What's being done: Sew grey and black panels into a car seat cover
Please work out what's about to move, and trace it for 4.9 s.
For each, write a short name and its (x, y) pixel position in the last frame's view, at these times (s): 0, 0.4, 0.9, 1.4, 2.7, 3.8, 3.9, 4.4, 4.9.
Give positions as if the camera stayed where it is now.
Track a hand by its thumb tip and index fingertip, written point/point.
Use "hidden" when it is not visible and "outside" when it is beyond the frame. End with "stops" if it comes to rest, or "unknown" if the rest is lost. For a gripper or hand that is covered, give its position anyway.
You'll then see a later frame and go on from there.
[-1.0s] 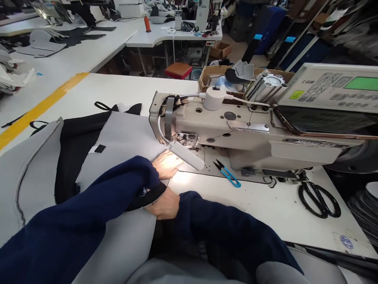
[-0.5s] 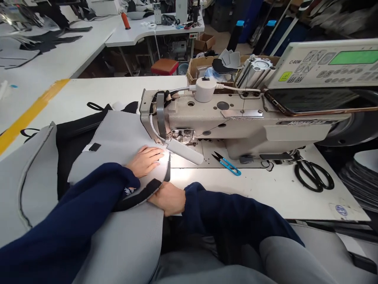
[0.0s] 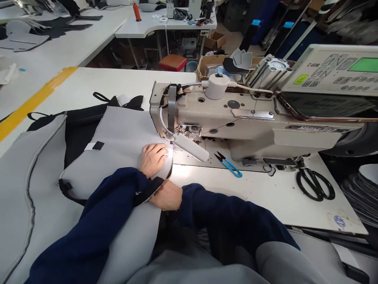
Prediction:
grey and black car seat cover: (97, 166) (99, 170) (96, 163) (95, 144) (103, 156) stops
left hand: (167, 154)/(167, 154) (166, 148)/(167, 150) (165, 140)/(167, 140) (150, 158)/(165, 156) (166, 154)/(170, 152) (164, 155)/(167, 151) (166, 156)/(166, 152) (165, 155)/(169, 151) (167, 151)/(168, 149)

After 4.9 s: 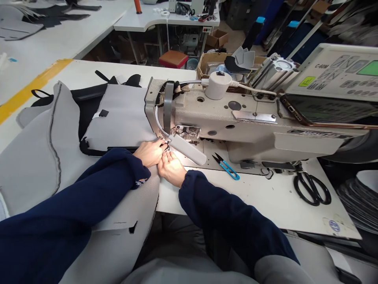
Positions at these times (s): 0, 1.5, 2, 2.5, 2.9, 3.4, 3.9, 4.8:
grey and black car seat cover: (96, 156) (86, 184) (91, 169) (95, 157) (98, 163) (101, 174) (102, 186) (105, 162)
right hand: (163, 164)/(161, 157) (161, 195)/(162, 175) unknown

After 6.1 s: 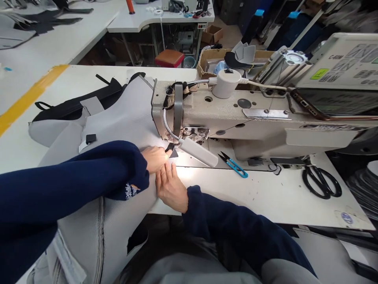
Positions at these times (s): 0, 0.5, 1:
grey and black car seat cover: (109, 170) (110, 160) (110, 160)
right hand: (159, 184)/(156, 171) (151, 191)/(150, 178) (148, 183)/(148, 171)

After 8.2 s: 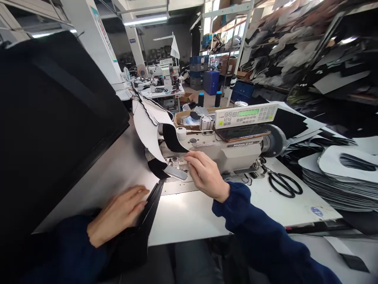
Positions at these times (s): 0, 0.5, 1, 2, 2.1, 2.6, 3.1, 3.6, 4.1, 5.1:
grey and black car seat cover: (83, 154) (84, 158) (70, 156) (43, 155) (37, 154) (35, 149) (76, 162) (85, 154) (90, 146) (86, 137)
left hand: (143, 205)/(151, 199) (145, 164)/(152, 157) (157, 157)/(151, 146) (146, 121)/(145, 112) (152, 116)/(151, 109) (159, 129)/(152, 142) (185, 230)/(191, 232) (169, 143)/(177, 143) (172, 147)/(186, 133) (173, 220)/(213, 225)
right hand: (193, 164)/(183, 160) (149, 208)/(142, 200) (154, 164)/(158, 157) (184, 173)/(184, 175) (179, 155)/(180, 155) (167, 86)/(165, 92) (208, 188)/(188, 183) (203, 200)/(206, 201) (221, 188)/(230, 194) (222, 64)/(234, 67)

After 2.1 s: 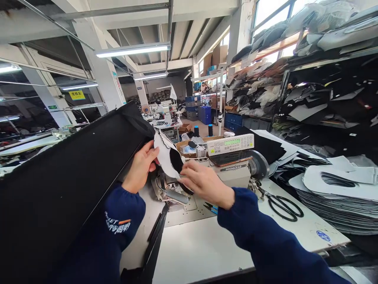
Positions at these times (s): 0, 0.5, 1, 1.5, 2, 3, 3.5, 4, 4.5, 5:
grey and black car seat cover: (89, 177) (91, 174) (111, 183) (114, 178) (118, 172) (128, 164) (128, 164) (118, 181) (114, 189) (115, 189)
left hand: (162, 149)/(160, 143) (166, 158)/(160, 168) (189, 248)/(195, 252) (173, 168)/(178, 168) (174, 172)/(185, 160) (179, 224)/(205, 220) unknown
right hand: (181, 177)/(182, 177) (171, 128)/(169, 132) (205, 204)/(189, 200) (203, 218)/(206, 221) (218, 207)/(226, 212) (206, 112)/(215, 114) (200, 211)/(199, 211) unknown

